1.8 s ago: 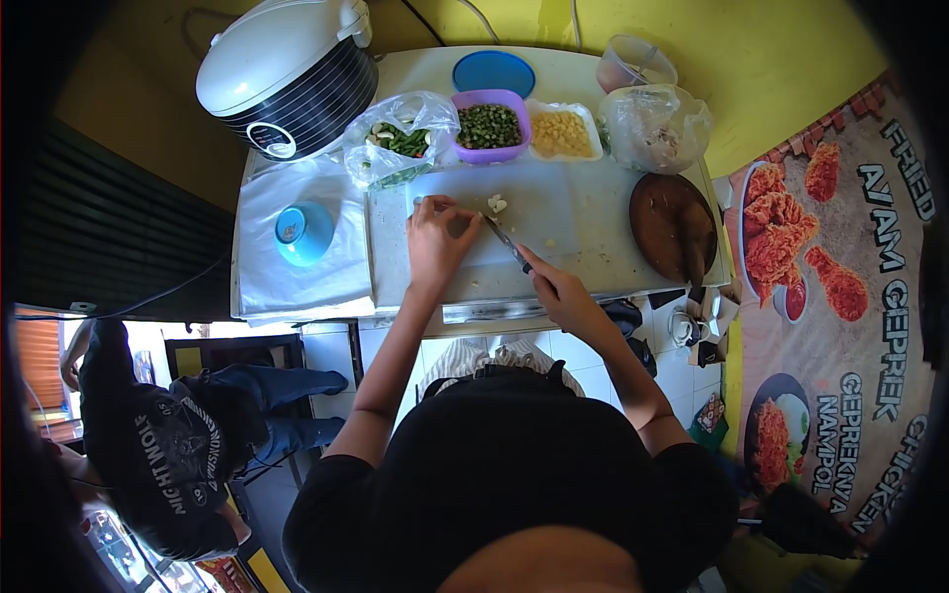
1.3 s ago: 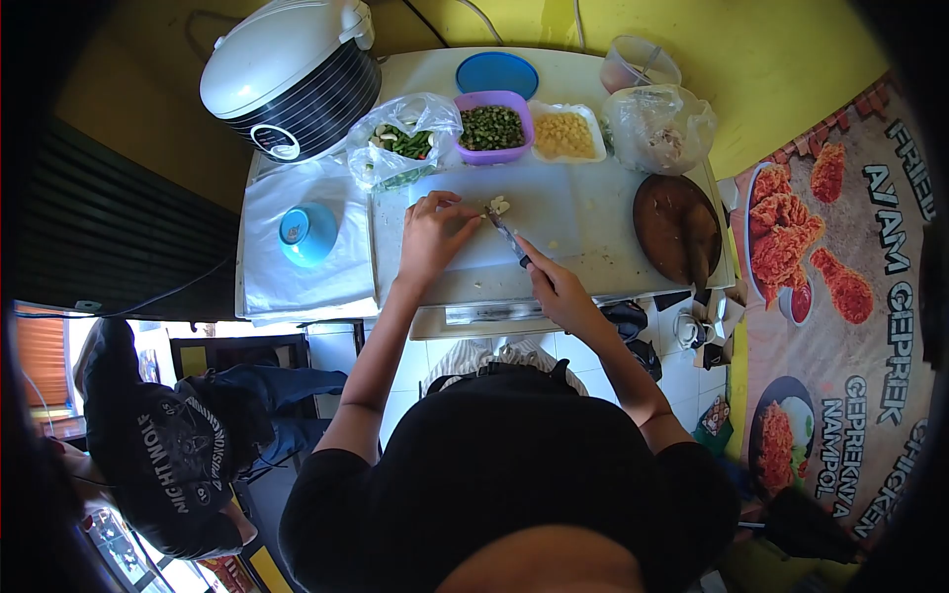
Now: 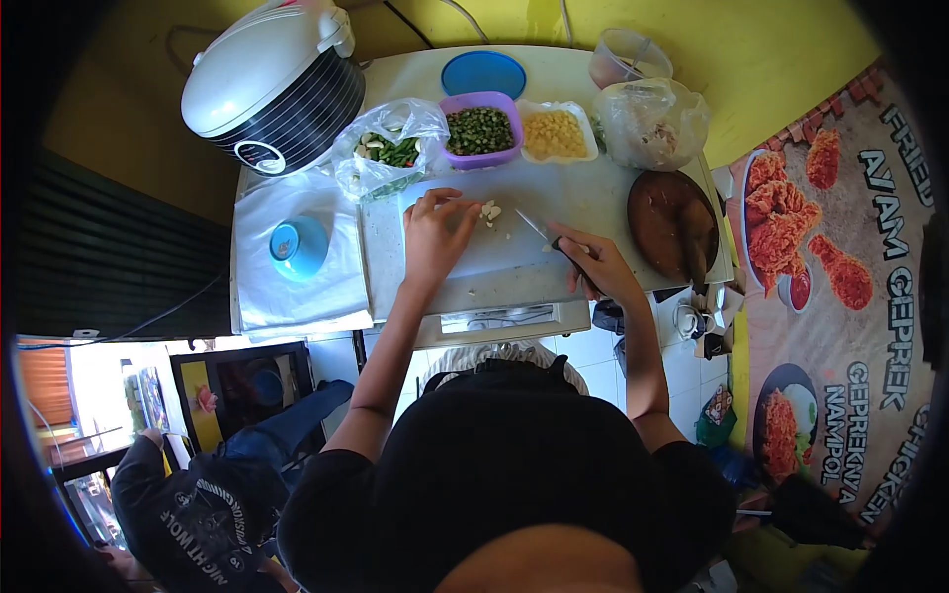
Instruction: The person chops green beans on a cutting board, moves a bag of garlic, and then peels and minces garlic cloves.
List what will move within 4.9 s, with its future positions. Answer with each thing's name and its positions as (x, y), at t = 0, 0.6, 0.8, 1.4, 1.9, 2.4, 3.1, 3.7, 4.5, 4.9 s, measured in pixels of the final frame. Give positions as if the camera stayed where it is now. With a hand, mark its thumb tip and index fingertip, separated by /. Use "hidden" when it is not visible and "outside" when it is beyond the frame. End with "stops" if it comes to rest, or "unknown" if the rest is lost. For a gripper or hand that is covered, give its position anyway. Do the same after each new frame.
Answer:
small knife with black handle: (550, 240) (562, 242) (559, 240) (568, 237) (576, 254) (569, 230) (583, 196) (521, 198) (487, 246) (483, 247)
peeled garlic piece: hidden hidden hidden hidden (527, 256) (466, 230) (472, 231) (467, 232) stops
left hand: (476, 211)/(474, 205) (469, 228)/(465, 219) (478, 219)/(475, 213) (506, 240)/(493, 219) (525, 262)/(522, 254) (466, 238)/(458, 222) (469, 240)/(460, 233) (465, 243)/(456, 228) (467, 245)/(460, 245) (465, 245)/(458, 244)
right hand: (564, 242)/(550, 224) (577, 240)/(557, 230) (575, 242)/(557, 230) (573, 257)/(572, 229) (573, 273)/(573, 243) (565, 247)/(566, 223) (583, 212)/(590, 207) (520, 216)/(524, 194) (510, 284)/(500, 244) (502, 293)/(492, 249)

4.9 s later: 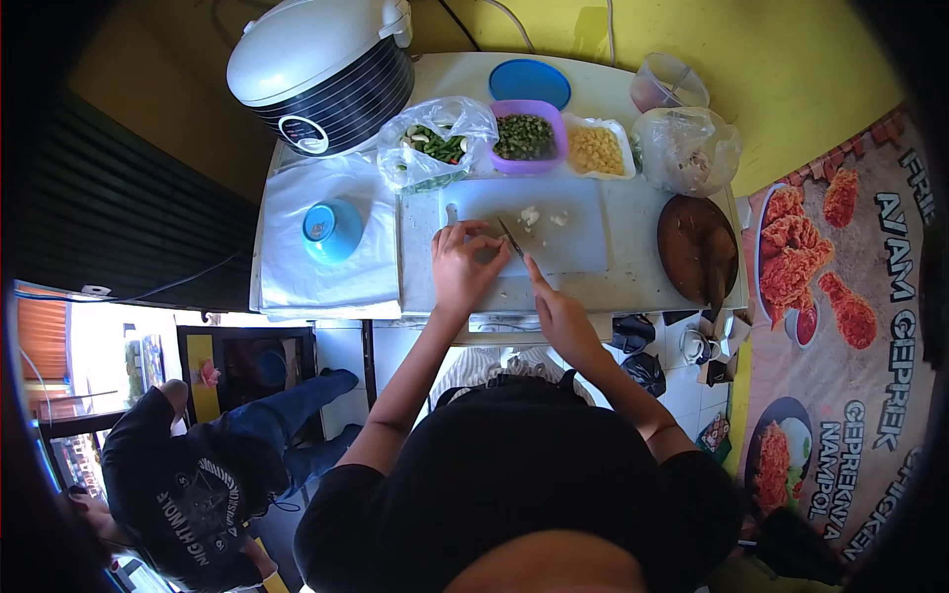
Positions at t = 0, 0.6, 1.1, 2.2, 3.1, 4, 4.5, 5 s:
right hand: (532, 297)/(529, 254) (547, 287)/(538, 246) (546, 288)/(536, 249) (553, 283)/(543, 245) (546, 285)/(536, 249) (552, 284)/(541, 247) stops

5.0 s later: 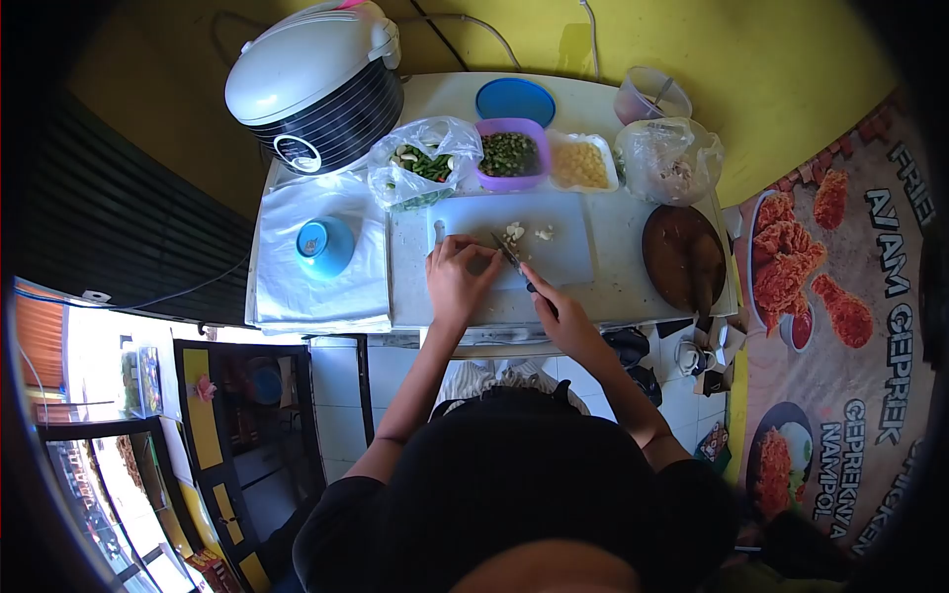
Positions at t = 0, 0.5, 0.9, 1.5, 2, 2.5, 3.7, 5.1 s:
small knife with black handle: (516, 262) (526, 269) (528, 272) (531, 269) (553, 251) (583, 238) (540, 270) (534, 263)
peeled garlic piece: hidden hidden hidden hidden hidden (514, 229) (491, 221) (502, 245)
left hand: (495, 257)/(488, 255) (493, 253)/(487, 246) (494, 254)/(486, 246) (483, 245)/(481, 237) (473, 240)/(472, 228) (504, 229)/(509, 223) (487, 226)/(482, 217) (498, 252)/(491, 246)
right hand: (536, 296)/(530, 257) (546, 298)/(532, 264) (546, 299)/(530, 265) (544, 295)/(531, 261) (560, 276)/(551, 244) (588, 268)/(585, 236) (555, 296)/(542, 262) (549, 293)/(535, 260)

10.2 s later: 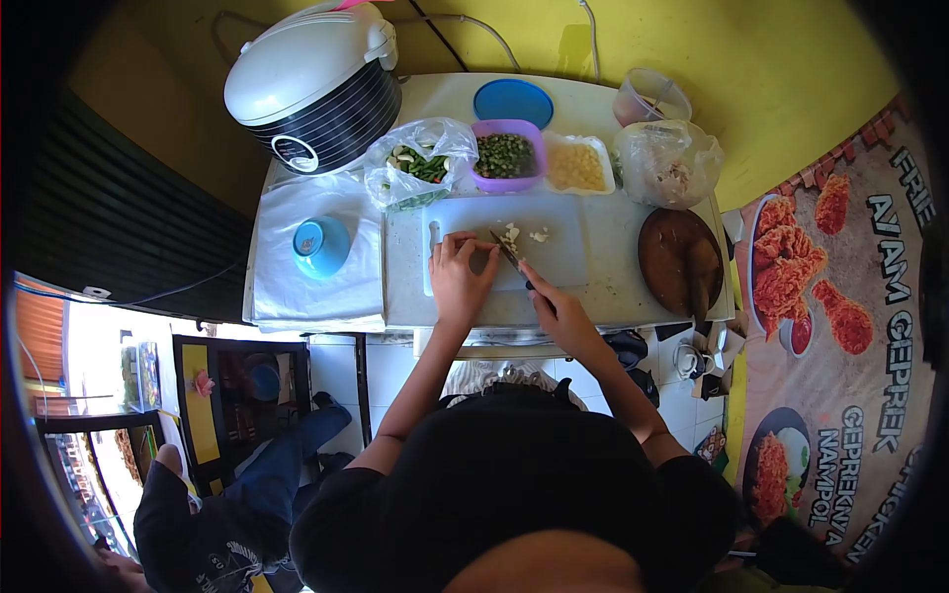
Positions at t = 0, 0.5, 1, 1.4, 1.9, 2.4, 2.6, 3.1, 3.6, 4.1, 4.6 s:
small knife with black handle: (517, 265) (566, 264) (571, 263) (559, 265) (533, 271) (529, 268) (529, 267) (522, 264) (514, 264) stops
peeled garlic piece: hidden hidden (516, 233) (519, 226) (488, 245) stops
left hand: (494, 252)/(486, 248) (504, 241)/(496, 229) (513, 241)/(502, 231) (514, 232)/(506, 222) (475, 251)/(473, 241) (475, 246)/(470, 237) (485, 235)/(479, 229) (487, 253)/(481, 244) (487, 251)/(476, 249) (486, 253)/(477, 254) (487, 250)/(477, 245)
right hand: (532, 297)/(526, 260) (571, 288)/(566, 254) (577, 293)/(574, 258) (567, 293)/(562, 261) (541, 296)/(533, 262) (539, 296)/(530, 262) (540, 295)/(532, 262) (532, 291)/(523, 258) (524, 291)/(515, 257) (528, 297)/(520, 260) (525, 300)/(519, 261)

